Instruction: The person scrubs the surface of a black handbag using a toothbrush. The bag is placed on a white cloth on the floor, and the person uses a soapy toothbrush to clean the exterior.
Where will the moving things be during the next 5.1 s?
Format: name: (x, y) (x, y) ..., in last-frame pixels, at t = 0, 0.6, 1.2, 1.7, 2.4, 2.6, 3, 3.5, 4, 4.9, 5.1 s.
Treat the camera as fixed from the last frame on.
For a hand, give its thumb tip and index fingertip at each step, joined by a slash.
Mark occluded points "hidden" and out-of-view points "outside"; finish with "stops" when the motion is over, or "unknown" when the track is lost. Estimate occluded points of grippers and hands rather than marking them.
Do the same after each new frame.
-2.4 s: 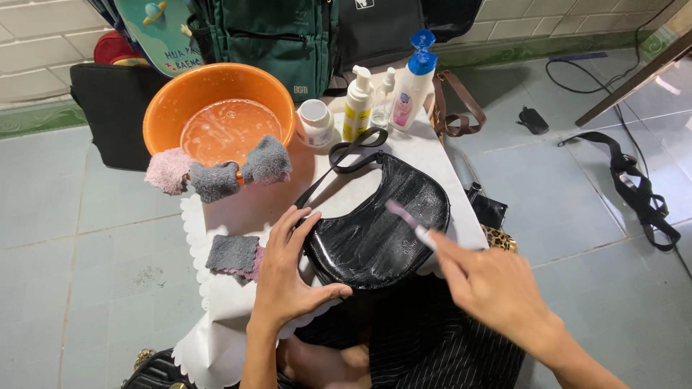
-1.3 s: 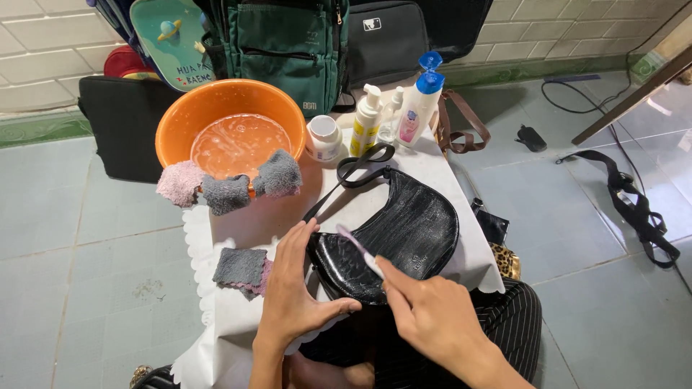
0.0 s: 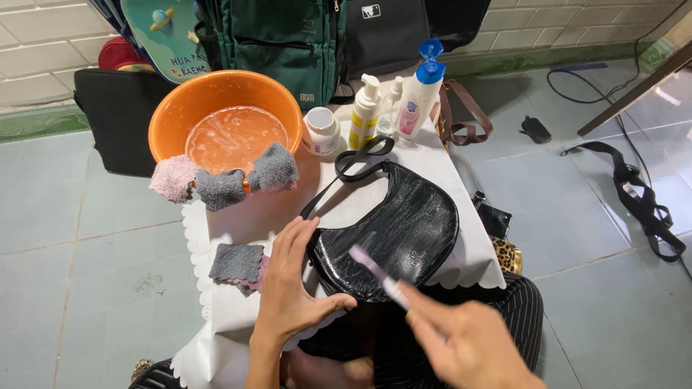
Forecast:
pink and white toothbrush: (391, 287) (407, 307) (403, 314) (390, 341) (456, 273) (473, 259) (402, 305) (409, 280) (423, 240) (421, 216) (417, 215)
right hand: (419, 309)/(407, 272) (440, 341)/(424, 303) (420, 354)/(408, 316) (429, 371)/(424, 331) (469, 316)/(460, 281) (476, 309)/(468, 275) (449, 305)/(437, 270) (449, 283)/(436, 254) (445, 257)/(432, 231) (440, 234)/(423, 211) (441, 226)/(427, 204)

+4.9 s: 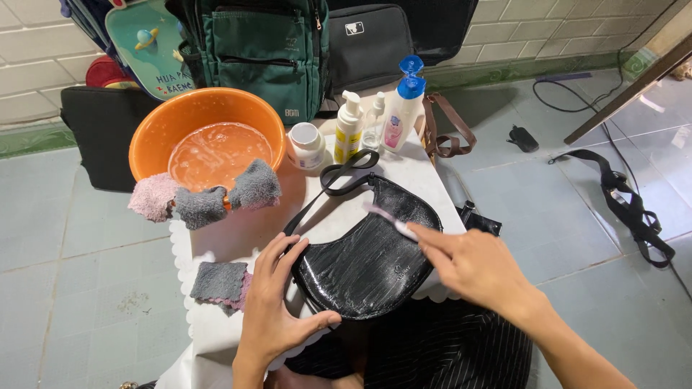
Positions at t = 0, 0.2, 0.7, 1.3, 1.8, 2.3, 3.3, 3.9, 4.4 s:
pink and white toothbrush: (407, 230) (402, 229) (420, 201) (413, 285) (450, 280) (472, 270) (400, 342) (389, 296) (371, 284)
left hand: (342, 317)/(302, 241) (342, 317)/(302, 242) (341, 317)/(302, 242) (341, 315)/(303, 240) (341, 315)/(302, 240) (337, 313)/(301, 240) (342, 310)/(292, 231) (341, 312)/(290, 231) (338, 307)/(286, 231)
right hand: (426, 248)/(409, 225) (425, 241)/(412, 218) (434, 221)/(422, 204) (448, 284)/(423, 257) (482, 294)/(463, 262) (493, 310)/(479, 275) (430, 375)/(418, 341) (400, 346)/(390, 302) (386, 328)/(373, 289)

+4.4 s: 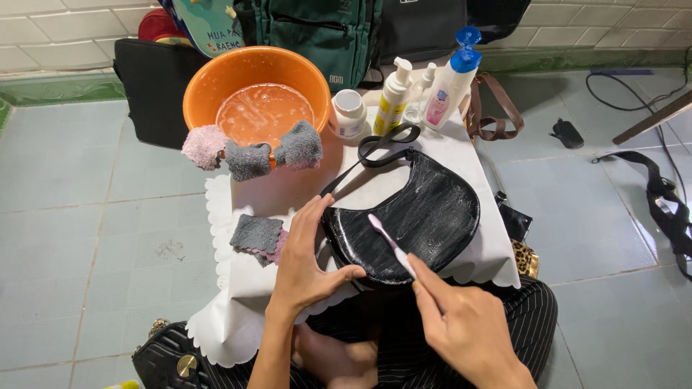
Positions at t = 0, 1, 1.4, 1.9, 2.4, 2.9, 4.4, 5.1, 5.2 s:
pink and white toothbrush: (402, 257) (384, 275) (357, 252) (386, 269) (406, 283) (446, 253) (435, 215) (439, 198) (431, 216)
left hand: (368, 274)/(325, 196) (366, 269)/(326, 196) (365, 263)/(324, 194) (367, 265)/(325, 194) (366, 268)/(326, 199) (365, 269)/(329, 202) (363, 279)/(331, 206) stops
right hand: (413, 300)/(403, 262) (410, 311)/(389, 263) (385, 282)/(369, 247) (413, 298)/(397, 260) (446, 301)/(436, 265) (462, 284)/(454, 250) (461, 234)/(450, 211) (459, 216)/(450, 196) (452, 237)/(439, 214)

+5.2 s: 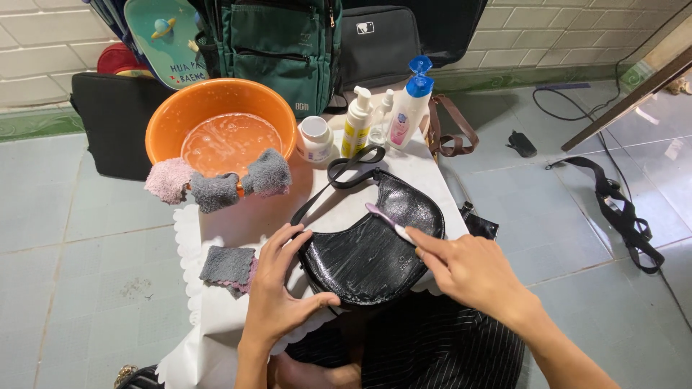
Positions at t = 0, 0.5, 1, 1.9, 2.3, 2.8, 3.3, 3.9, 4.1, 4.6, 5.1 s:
pink and white toothbrush: (403, 232) (395, 272) (397, 303) (426, 238) (395, 281) (415, 232) (422, 236) (429, 203) (415, 220) (421, 261) (463, 260)
right hand: (424, 251)/(410, 229) (416, 301)/(394, 270) (436, 310)/(414, 274) (441, 268)/(430, 243) (428, 291)/(415, 257) (421, 269)/(408, 243) (432, 275)/(415, 251) (441, 234)/(428, 215) (433, 239)/(418, 218) (454, 268)/(435, 240) (493, 281)/(479, 250)

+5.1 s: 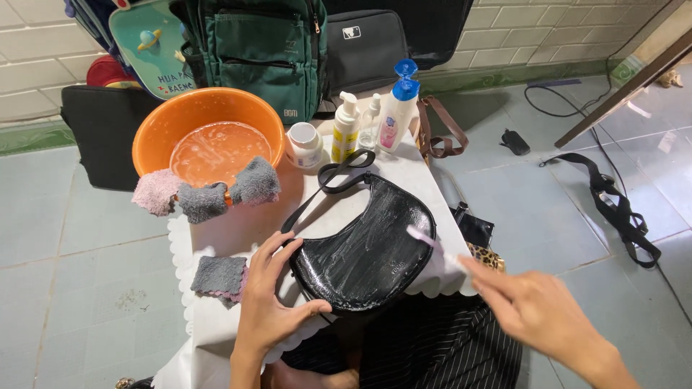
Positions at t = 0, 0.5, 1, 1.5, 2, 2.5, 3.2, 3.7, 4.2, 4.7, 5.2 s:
pink and white toothbrush: (454, 260) (456, 259) (443, 293) (437, 313) (422, 327) (428, 322) (390, 316) (406, 247) (348, 273) (337, 285) (403, 287)
left hand: (332, 306)/(298, 239) (331, 306)/(297, 240) (330, 307)/(297, 241) (331, 306)/(297, 239) (332, 306)/(299, 239) (331, 306)/(298, 240) (333, 308)/(299, 241) (332, 307)/(294, 239) (334, 307)/(283, 232) stops
right hand: (484, 281)/(470, 249) (470, 302)/(451, 270) (473, 321)/(448, 280) (472, 336)/(455, 293) (451, 347)/(448, 308) (445, 355)/(441, 320) (428, 329)/(420, 291) (407, 292)/(396, 263) (364, 313)/(349, 277) (359, 317)/(345, 277) (418, 338)/(402, 302)

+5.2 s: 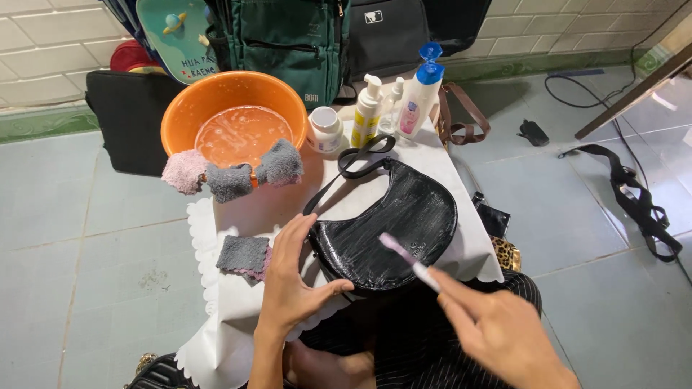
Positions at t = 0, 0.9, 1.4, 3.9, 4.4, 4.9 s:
pink and white toothbrush: (423, 272) (412, 309) (459, 255) (438, 249) (443, 226) (418, 286)
right hand: (437, 322)/(421, 287) (449, 328)/(439, 288) (460, 298)/(452, 264) (456, 268)/(443, 242) (460, 249)/(449, 225) (446, 301)/(423, 271)

